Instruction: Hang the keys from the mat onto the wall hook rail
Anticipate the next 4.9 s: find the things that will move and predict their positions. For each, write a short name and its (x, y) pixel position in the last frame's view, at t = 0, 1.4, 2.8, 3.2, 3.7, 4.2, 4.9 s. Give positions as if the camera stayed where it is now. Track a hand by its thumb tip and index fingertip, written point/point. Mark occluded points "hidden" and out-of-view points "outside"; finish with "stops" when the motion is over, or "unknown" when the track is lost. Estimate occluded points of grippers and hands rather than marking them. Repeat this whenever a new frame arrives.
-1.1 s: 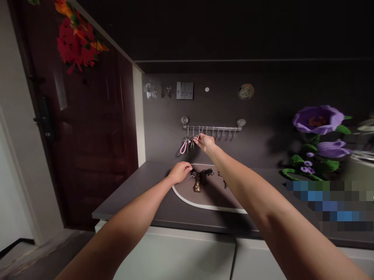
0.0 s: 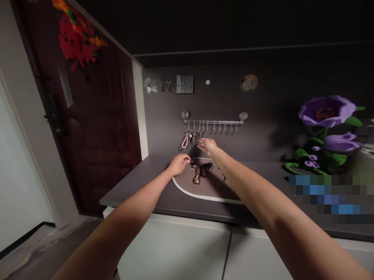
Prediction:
black-headed key: (193, 165) (195, 164) (201, 158) (205, 155) (208, 137) (204, 132) (203, 136)
left hand: (189, 160)/(191, 161) (191, 160)/(192, 162) (198, 152)/(199, 152) (196, 154)/(197, 157) stops
right hand: (201, 140)/(202, 138) (201, 161)/(198, 159) (203, 154)/(202, 155) (207, 151)/(207, 152) (210, 134)/(210, 136) (206, 130)/(205, 129) (205, 133)/(205, 132)

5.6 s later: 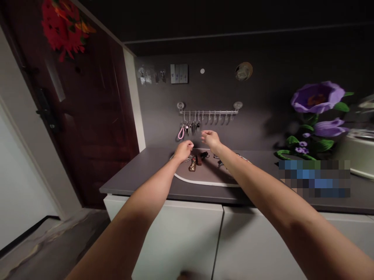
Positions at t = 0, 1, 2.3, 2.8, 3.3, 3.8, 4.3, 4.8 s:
keychain with bronze fob: (193, 164) (192, 164) (193, 159) (195, 157) (198, 153) (207, 142) (207, 131) (204, 130)
left hand: (192, 145)/(194, 147) (191, 156)/(191, 158) (194, 144)/(192, 144) (195, 146)/(194, 144) (197, 146)/(196, 146) (196, 147)/(197, 150) stops
right hand: (202, 134)/(201, 133) (200, 150)/(197, 150) (198, 146)/(197, 148) (200, 144)/(198, 145) (204, 140)/(203, 142) (209, 129)/(208, 132) (209, 119)/(208, 119) (206, 118)/(205, 118)

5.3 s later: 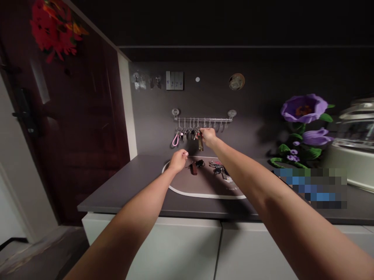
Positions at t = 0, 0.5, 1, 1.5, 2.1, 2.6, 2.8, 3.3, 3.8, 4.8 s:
black-headed key: (200, 163) (200, 163) (200, 163) (200, 163) (200, 163) (200, 163) (200, 163) (200, 163) (201, 160) (192, 159)
keys with brown leather strap: (193, 168) (193, 168) (193, 168) (193, 168) (193, 168) (194, 169) (195, 169) (193, 163) (192, 157) (184, 151)
left hand: (186, 154)/(188, 157) (188, 156)/(189, 159) (190, 157)/(191, 160) (191, 158)/(192, 159) (193, 161)/(194, 162) (198, 164)/(195, 163) (199, 168)/(195, 165) (193, 163)/(192, 159) (191, 154)/(190, 150) (182, 144)/(182, 139)
right hand: (200, 129)/(199, 129) (201, 131)/(199, 131) (200, 135)/(200, 134) (200, 138)/(201, 136) (201, 143)/(202, 141) (205, 149)/(205, 147) (206, 154)/(205, 153) (206, 160)/(203, 159) (204, 159)/(201, 157) (192, 159)/(190, 159)

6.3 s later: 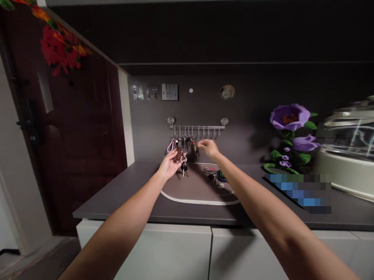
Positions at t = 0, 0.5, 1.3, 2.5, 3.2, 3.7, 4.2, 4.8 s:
black-headed key: (198, 149) (198, 138) hidden (198, 141) stops
keys with brown leather strap: (182, 159) (183, 159) (182, 157) (184, 160) (191, 156) (199, 158) (204, 158) (206, 143)
left hand: (178, 153)/(179, 148) (179, 153)/(179, 149) (177, 151)/(178, 147) (179, 153)/(181, 148) (178, 154)/(181, 150) (192, 165)/(193, 161) (196, 166)/(195, 169) (195, 168)/(194, 174)
right hand: (198, 145)/(197, 145) (200, 132)/(199, 131) unknown

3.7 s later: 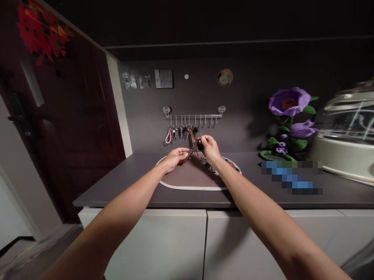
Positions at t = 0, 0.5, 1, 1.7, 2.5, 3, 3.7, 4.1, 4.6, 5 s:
keys with brown leather strap: (196, 146) (200, 146) (203, 132) (201, 133) (200, 134) stops
left hand: (189, 154)/(190, 150) (193, 155)/(192, 158) (192, 157)/(191, 163) (192, 157)/(191, 162) (190, 160)/(191, 164) (193, 162)/(191, 165) (209, 166)/(209, 164) (206, 163)/(207, 164) (205, 155)/(204, 156) (201, 152)/(203, 151)
right hand: (202, 136)/(200, 138) (203, 134)/(203, 138) (206, 122)/(205, 124) (203, 125)/(202, 125) (204, 131)/(204, 131) (206, 144)/(206, 142) (214, 155)/(209, 153) (213, 154)/(208, 153) (207, 154)/(207, 155) (208, 154)/(207, 154)

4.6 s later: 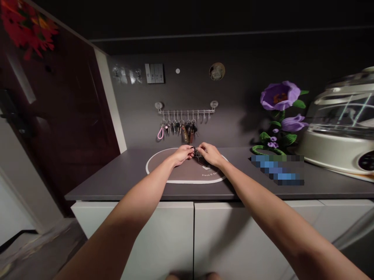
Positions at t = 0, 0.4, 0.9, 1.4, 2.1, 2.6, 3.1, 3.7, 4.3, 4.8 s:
bunch of silver and dark keys: (197, 152) (195, 150) (197, 150) (196, 150) (196, 150) (195, 150) (195, 147) (200, 127) (197, 129) (199, 129)
left hand: (196, 150)/(195, 151) (192, 147)/(194, 146) (194, 147)/(196, 146) (193, 144)/(195, 146) (191, 144)/(192, 146) (194, 141)/(194, 144) (191, 140)/(192, 140) (192, 147)/(193, 151) stops
right hand: (198, 149)/(198, 150) (199, 149)/(198, 149) (198, 146)/(199, 147) (197, 148)/(199, 144) (201, 142)/(202, 141) (197, 145)/(198, 146) (198, 141)/(200, 142) (202, 120)/(203, 121) (200, 120)/(200, 120) (200, 123)/(200, 123)

